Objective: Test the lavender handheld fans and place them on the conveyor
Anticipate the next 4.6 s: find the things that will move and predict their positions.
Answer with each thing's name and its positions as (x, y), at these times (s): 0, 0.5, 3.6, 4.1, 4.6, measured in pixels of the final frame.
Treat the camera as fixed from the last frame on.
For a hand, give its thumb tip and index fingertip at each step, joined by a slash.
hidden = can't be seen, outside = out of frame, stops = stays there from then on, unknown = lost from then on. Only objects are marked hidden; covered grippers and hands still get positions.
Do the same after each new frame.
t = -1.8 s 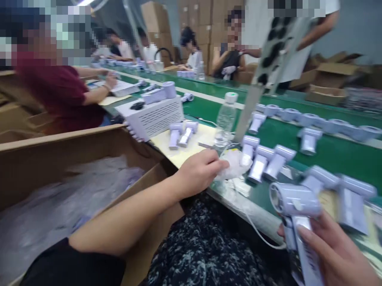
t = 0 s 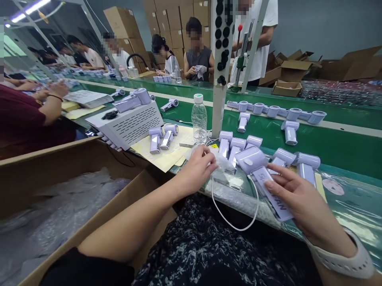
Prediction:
lavender handheld fan: (261, 176) (238, 181) hidden hidden (243, 157)
white wiping cloth: (218, 160) (205, 158) stops
right hand: (263, 174)/(264, 162) (243, 193)/(240, 178) unknown

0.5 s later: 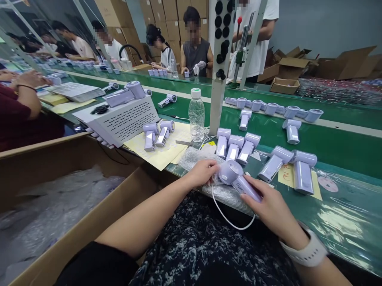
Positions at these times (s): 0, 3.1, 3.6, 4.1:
lavender handheld fan: (238, 180) hidden hidden (243, 155)

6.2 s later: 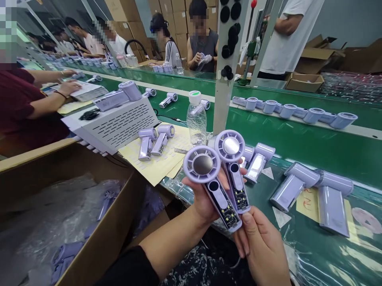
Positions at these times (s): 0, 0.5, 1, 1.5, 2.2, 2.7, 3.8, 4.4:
lavender handheld fan: (234, 167) (328, 194) outside (342, 250) (333, 247) (334, 263) (345, 277) hidden
lavender handheld fan: (211, 184) (297, 233) (299, 223) (283, 224) (274, 220) (277, 233) (266, 225) (297, 255)
white charging cable: (234, 264) (252, 265) stops
left hand: (184, 176)/(227, 190) (251, 220)/(249, 183) (270, 233)/(266, 198) (270, 238)/(259, 209) (265, 220)/(252, 202) (271, 229)/(256, 205) (263, 237)/(250, 204) (250, 211)/(244, 199)
right hand: (242, 207)/(237, 232) (275, 216)/(265, 189) (309, 240)/(291, 215) (289, 230)/(279, 215) (292, 223)/(276, 215) (290, 233)/(276, 224) (296, 236)/(278, 225) (329, 245)/(309, 239)

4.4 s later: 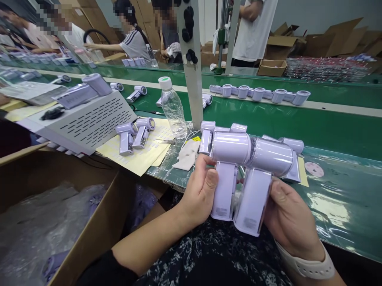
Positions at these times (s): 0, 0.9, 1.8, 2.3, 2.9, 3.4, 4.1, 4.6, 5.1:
lavender handheld fan: (261, 181) (296, 211) hidden hidden (369, 175) outside hidden hidden hidden
lavender handheld fan: (227, 171) (249, 222) (253, 182) (201, 109) (342, 172) outside hidden hidden hidden
lavender handheld fan: (222, 130) (222, 130) (222, 130) (222, 130) (222, 130) (211, 128) (192, 124) (188, 119) (177, 121)
lavender handheld fan: (294, 155) (294, 155) (294, 155) (294, 155) (294, 155) (305, 152) (206, 126) (208, 120) (204, 124)
left hand: (214, 168)/(216, 166) (232, 194)/(235, 174) (251, 212)/(250, 196) (173, 98)/(198, 99) (215, 143)/(204, 134) (218, 144)/(208, 136) (183, 130)/(207, 141) (176, 129)/(210, 141) (164, 127)/(201, 145)
right hand: (269, 179)/(258, 180) (292, 178)/(278, 163) unknown

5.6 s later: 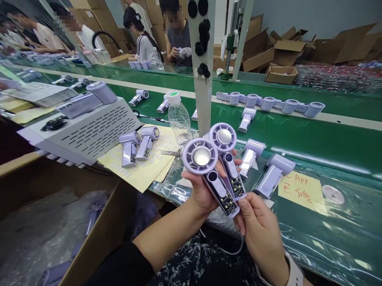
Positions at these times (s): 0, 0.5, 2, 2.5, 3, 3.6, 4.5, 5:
lavender handheld fan: (210, 175) (208, 180) hidden hidden (126, 239) (64, 233) (108, 211) (142, 208)
lavender handheld fan: (229, 159) (233, 164) hidden hidden (149, 212) (68, 211) (109, 190) (144, 187)
white charging cable: (233, 253) (199, 231) stops
thin metal blade: (171, 153) (171, 153) (171, 153) (171, 153) (171, 153) (155, 158) (169, 182) (172, 185)
right hand: (238, 192)/(237, 215) (254, 177)/(248, 179) (247, 190)/(246, 177) (246, 190)/(255, 178) (184, 164)/(181, 165) (156, 161)/(161, 166) (167, 184)/(163, 193) (177, 192)/(181, 206)

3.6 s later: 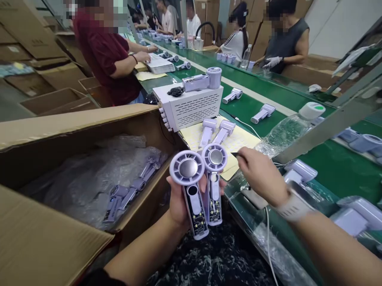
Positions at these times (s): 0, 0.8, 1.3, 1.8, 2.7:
lavender handheld fan: (191, 189) (245, 201) (241, 206) (243, 204) (235, 185)
lavender handheld fan: (214, 180) (274, 191) (269, 196) (271, 198) (255, 179)
thin metal blade: (235, 154) (275, 197) (276, 201) (277, 205) (274, 179)
left hand: (168, 175)/(204, 195) (221, 185)/(254, 217) (229, 204)/(240, 220) (225, 192)/(246, 220) (220, 171)/(243, 195)
right hand: (239, 159)/(238, 165) (280, 201)/(269, 205) (287, 215)/(285, 233) (283, 208)/(279, 228) (277, 181)/(271, 193)

